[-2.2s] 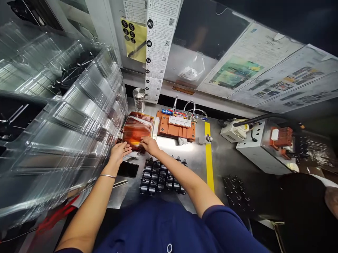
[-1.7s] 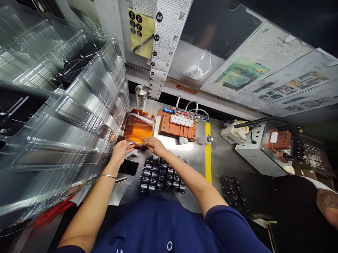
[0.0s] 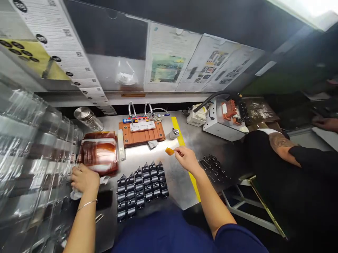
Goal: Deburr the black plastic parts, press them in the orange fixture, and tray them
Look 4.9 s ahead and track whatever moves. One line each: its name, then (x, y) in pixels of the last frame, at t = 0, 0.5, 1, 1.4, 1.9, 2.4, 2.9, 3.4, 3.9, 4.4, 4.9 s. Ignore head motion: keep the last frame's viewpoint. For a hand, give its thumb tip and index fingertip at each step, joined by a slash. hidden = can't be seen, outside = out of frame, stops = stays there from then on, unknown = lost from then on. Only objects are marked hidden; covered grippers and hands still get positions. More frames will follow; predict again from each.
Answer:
amber film strip: (170, 151) (168, 140) (157, 139) (145, 134) (143, 127) (143, 127) (143, 127) (143, 127) (143, 127) hidden hidden
black plastic part: (163, 179) (163, 179) (163, 179) (163, 179) (163, 179) (163, 179) (163, 179) (165, 166) (143, 134) (144, 129) (143, 130)
left hand: (88, 168)/(84, 160) (167, 116)/(169, 117) (163, 128)/(163, 132) (136, 133)/(133, 135) (133, 129)/(130, 131) (134, 129)/(130, 130) (133, 131)/(130, 131) (126, 140)/(125, 142) (141, 138)/(142, 136) (143, 134)/(144, 132) (134, 134)/(130, 132)
right hand: (175, 152)/(172, 153) (170, 148)/(169, 149) (167, 133)/(165, 134) (157, 130)/(158, 131) (155, 128)/(156, 129) (155, 128)/(156, 128) (158, 130)/(160, 133) (164, 167)/(165, 163) (146, 140)/(143, 136) (166, 120)/(165, 119) (154, 132)/(154, 126)

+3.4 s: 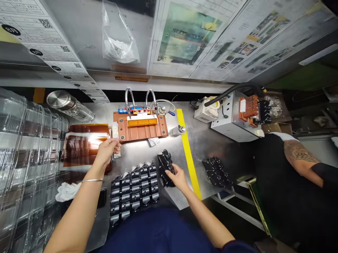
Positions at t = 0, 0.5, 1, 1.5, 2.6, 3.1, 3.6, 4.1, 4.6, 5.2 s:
amber film strip: hidden hidden hidden hidden hidden hidden hidden (78, 172) (81, 183) (100, 181)
black plastic part: (166, 167) (143, 128) (144, 123) (143, 124) outside hidden hidden hidden hidden hidden
left hand: (121, 138)/(120, 140) (140, 135)/(142, 132) (142, 129)/(143, 126) (132, 128)/(127, 126) outside unknown
right hand: (165, 170)/(166, 166) (146, 137)/(142, 132) (172, 113)/(170, 112) (156, 127)/(157, 120) (155, 199)/(152, 191) (109, 188)/(106, 180) (92, 171)/(91, 169) (88, 180)/(82, 176) (84, 196)/(84, 196) (102, 187)/(105, 190)

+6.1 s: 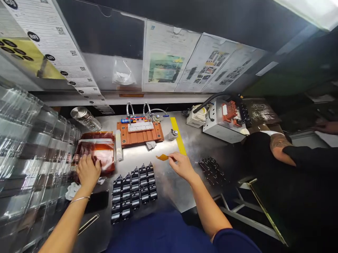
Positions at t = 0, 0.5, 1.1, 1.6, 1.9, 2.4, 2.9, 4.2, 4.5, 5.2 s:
amber film strip: (163, 157) (162, 148) (155, 139) (147, 157) (149, 156) (154, 155) (151, 154) (157, 154) (155, 135) (142, 127)
left hand: (102, 157)/(96, 152) (173, 117)/(172, 117) (90, 123)/(85, 123) (105, 161)/(106, 162) (74, 162)/(78, 159) (112, 156)/(103, 150) (117, 154)/(105, 147) (170, 121)/(171, 123) (152, 129)/(154, 139) (132, 130)/(128, 132)
right hand: (170, 158)/(166, 159) (167, 153)/(165, 154) (161, 148)/(157, 150) (156, 157)/(153, 160) (158, 159)/(155, 162) (159, 163)/(156, 165) (159, 160)/(154, 162) (161, 152)/(160, 154) (162, 135)/(160, 135) unknown

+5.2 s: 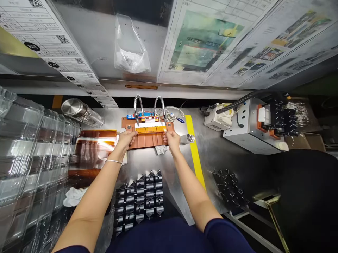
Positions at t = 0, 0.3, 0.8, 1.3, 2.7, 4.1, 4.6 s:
black plastic part: (159, 193) (159, 193) (159, 193) (159, 193) (150, 130) outside hidden
blue-handled valve lever: (181, 120) (181, 120) (181, 120) (181, 120) (180, 120) (185, 129) (185, 129)
left hand: (138, 132)/(133, 135) (137, 131)/(133, 134) (138, 132)/(133, 134) (138, 134)/(134, 136) (148, 137)/(150, 135) outside unknown

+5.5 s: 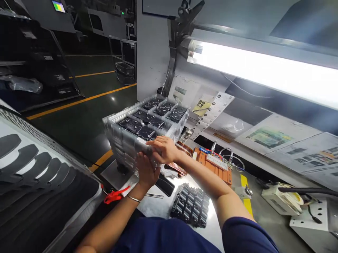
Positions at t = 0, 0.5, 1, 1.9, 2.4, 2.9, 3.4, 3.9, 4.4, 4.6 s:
black plastic part: (177, 113) (172, 107) (169, 128) (165, 123) (186, 99) (160, 136) (159, 131) (188, 148) (175, 196) (168, 201)
clear plastic tray: (148, 121) (144, 119) (136, 167) (133, 176) (125, 171) (122, 175) (130, 171) (140, 153) (220, 150) (220, 150)
left hand: (159, 167)/(146, 155) (143, 168)/(132, 153) (107, 249)/(113, 246) (144, 250)/(138, 232) (113, 230)/(116, 222) (103, 227)/(112, 201) (116, 204)/(121, 188) (125, 175)/(132, 168) (146, 195)/(155, 200) (165, 198)/(174, 206)
right hand: (152, 151)/(145, 145) (158, 126)/(151, 125) (189, 181)/(183, 167) (183, 145)/(177, 133) (220, 100)/(219, 90) (215, 152)/(214, 147) (212, 145)/(211, 142) (233, 168)/(233, 166) (206, 195)/(205, 191) (199, 201)/(198, 196)

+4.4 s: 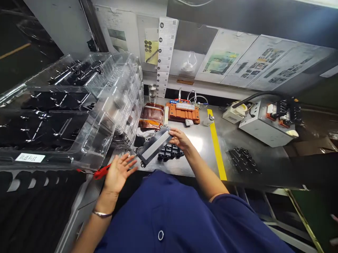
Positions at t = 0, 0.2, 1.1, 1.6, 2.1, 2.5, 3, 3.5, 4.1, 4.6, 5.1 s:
black plastic part: (155, 146) (150, 151) (174, 135) (177, 129) (175, 132) (178, 136) (176, 138) (177, 139) (178, 142) (180, 143) (167, 142)
small white wiping cloth: (189, 122) (189, 122) (188, 120) (178, 142) (182, 132) (191, 124) stops
left hand: (116, 155)/(126, 155) (136, 149)/(147, 152) (164, 134)/(171, 134) (163, 128)/(175, 127) (162, 132)/(171, 131) (164, 137)/(174, 138) (163, 139)/(174, 138) (165, 140)/(174, 139) (165, 143)/(175, 142) (162, 144)/(177, 144) (143, 145)/(156, 142)
right hand: (169, 132)/(170, 129) (165, 138)/(166, 136) (187, 121)/(188, 118) (182, 148)/(176, 140) (185, 137)/(183, 130) (189, 125)/(192, 123) (187, 122)/(192, 121) unknown

